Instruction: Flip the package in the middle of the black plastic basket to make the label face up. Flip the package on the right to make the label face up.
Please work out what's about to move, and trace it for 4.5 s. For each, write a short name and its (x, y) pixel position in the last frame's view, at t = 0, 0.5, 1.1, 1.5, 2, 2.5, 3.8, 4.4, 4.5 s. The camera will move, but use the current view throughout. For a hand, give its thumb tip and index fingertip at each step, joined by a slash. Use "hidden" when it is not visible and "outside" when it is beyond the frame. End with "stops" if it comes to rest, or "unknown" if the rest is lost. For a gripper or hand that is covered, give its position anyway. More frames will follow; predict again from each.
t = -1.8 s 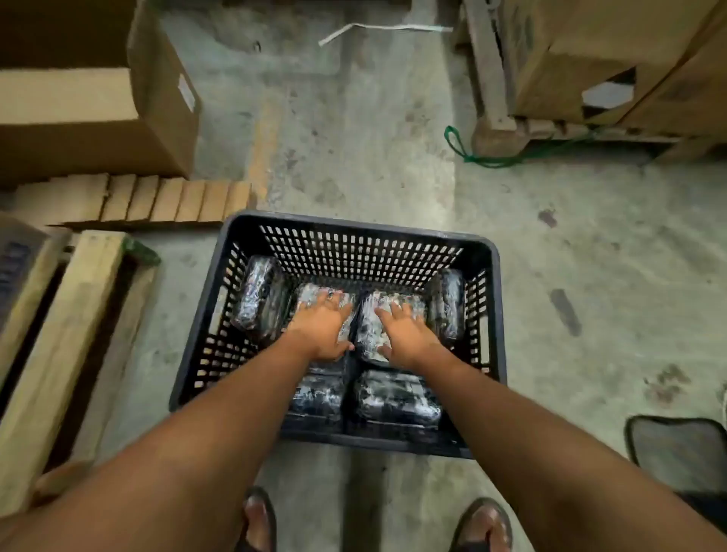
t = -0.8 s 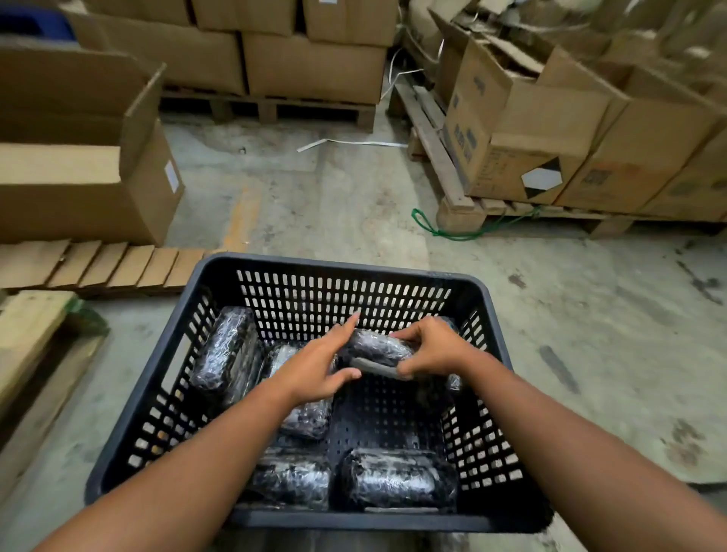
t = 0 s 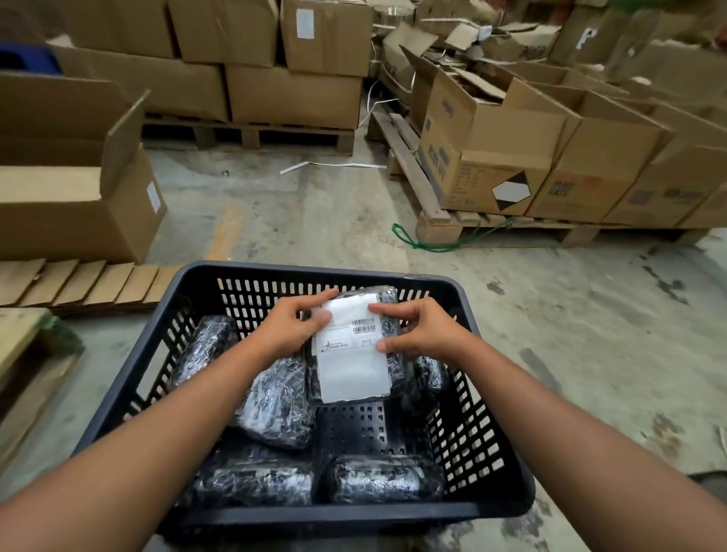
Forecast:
black plastic-wrapped package with white label: (354, 346) (363, 381) (354, 369) (361, 391) stops
black plastic-wrapped package with white label: (426, 378) (426, 378) (426, 378) (411, 367) (409, 360) (411, 356) (367, 359) (363, 369) (363, 369)
left hand: (332, 318)/(338, 288) (348, 385)/(347, 335) (354, 414)/(343, 358) (355, 416)/(351, 359) (355, 416)/(352, 358) (390, 388)/(375, 326) (370, 378)/(350, 314) (359, 412)/(340, 334) (359, 413)/(341, 335)
right hand: (379, 351)/(370, 311) (382, 386)/(369, 342) (375, 371)/(364, 354) (416, 354)/(414, 344) (395, 363)/(405, 330) (400, 340)/(416, 310) (378, 382)/(386, 318) (368, 399)/(380, 339) (369, 397)/(379, 338)

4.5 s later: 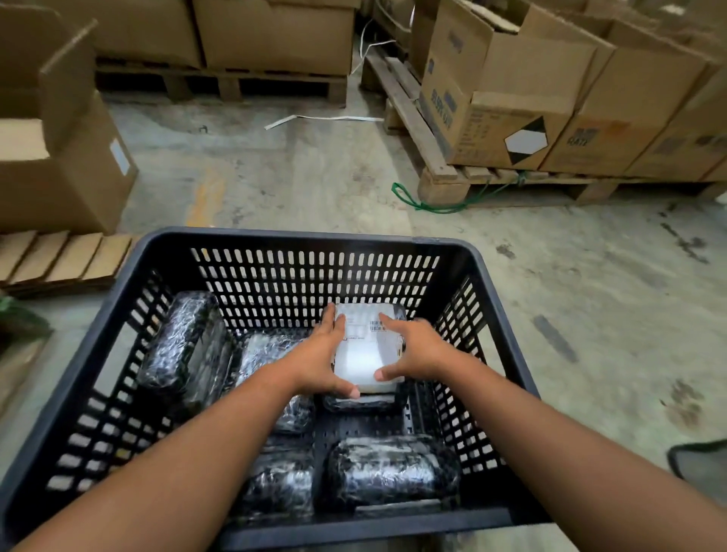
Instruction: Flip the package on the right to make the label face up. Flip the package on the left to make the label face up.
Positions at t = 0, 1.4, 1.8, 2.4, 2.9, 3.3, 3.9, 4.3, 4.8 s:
black plastic-wrapped package with white label: (366, 347) (358, 387) stops
black plastic-wrapped package with white label: (391, 472) (403, 328) (375, 290) (370, 330) (366, 329) stops
black plastic-wrapped package with white label: (275, 376) (275, 376) (275, 376) (275, 376) (275, 376) (275, 376) (262, 375) (254, 355) (247, 350)
black plastic-wrapped package with white label: (187, 352) (187, 352) (187, 352) (187, 352) (187, 352) (187, 352) (162, 367) (172, 373) (183, 389)
left hand: (363, 396)/(340, 309) (365, 330)/(377, 249) (329, 279)/(335, 220) (358, 381)/(338, 293) (340, 362)/(329, 285) (238, 353)/(238, 285) (186, 392)/(206, 301) (189, 390)/(206, 303) (234, 327)/(246, 270)
right hand: (373, 378)/(382, 312) (438, 316)/(413, 263) (414, 301)/(407, 242) (377, 371)/(395, 293) (381, 363)/(390, 296) (253, 371)/(243, 327) (291, 402)/(226, 375) (272, 389)/(234, 381) (291, 317)/(261, 289)

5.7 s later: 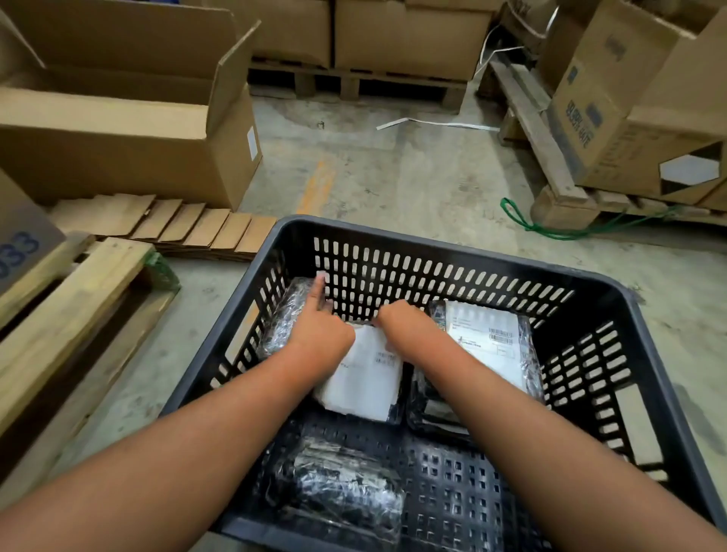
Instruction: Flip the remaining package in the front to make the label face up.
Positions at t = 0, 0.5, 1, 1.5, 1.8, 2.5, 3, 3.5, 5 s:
black plastic-wrapped package with white label: (361, 373) (362, 369) (356, 395) stops
black plastic-wrapped package with white label: (285, 319) (285, 319) (299, 348) (304, 344) (308, 346) (312, 354) (372, 309) (366, 357) (383, 385)
left hand: (322, 353)/(323, 349) (323, 372)/(324, 363) (303, 292)/(328, 279) (311, 291)/(331, 286) (320, 298)/(329, 286) (325, 298)/(330, 291) (336, 260)/(346, 220) (353, 346)/(354, 293) (321, 406)/(342, 361)
right hand: (391, 344)/(380, 333) (389, 400)/(390, 354) (318, 355)/(321, 328) (307, 387)/(297, 329) (323, 317)/(319, 283) (302, 394)/(321, 328) (431, 295)/(420, 268) (382, 339)/(392, 298) (385, 399)/(379, 370)

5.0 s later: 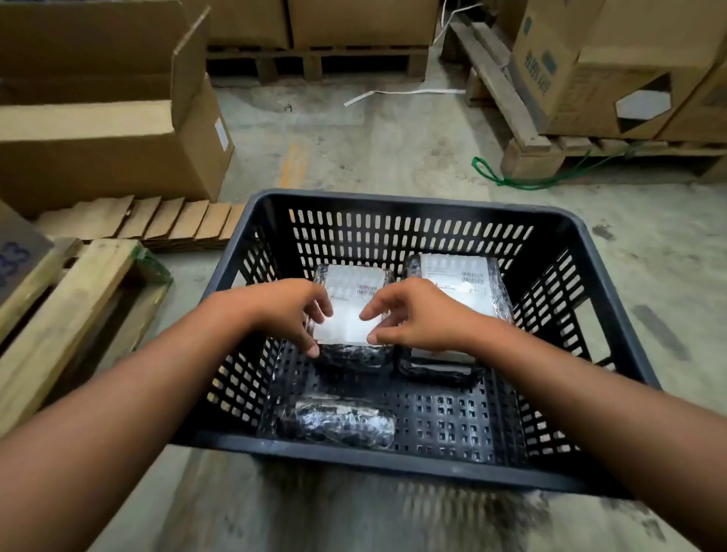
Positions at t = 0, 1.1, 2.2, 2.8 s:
black plastic-wrapped package with white label: (336, 422) (347, 326) (352, 287) (352, 291)
left hand: (314, 358)/(329, 319) (302, 309)/(310, 277) (338, 319)/(334, 248) (339, 328)/(334, 246)
right hand: (369, 342)/(362, 319) (401, 308)/(384, 277) (370, 283)/(368, 256) (357, 328)/(384, 252)

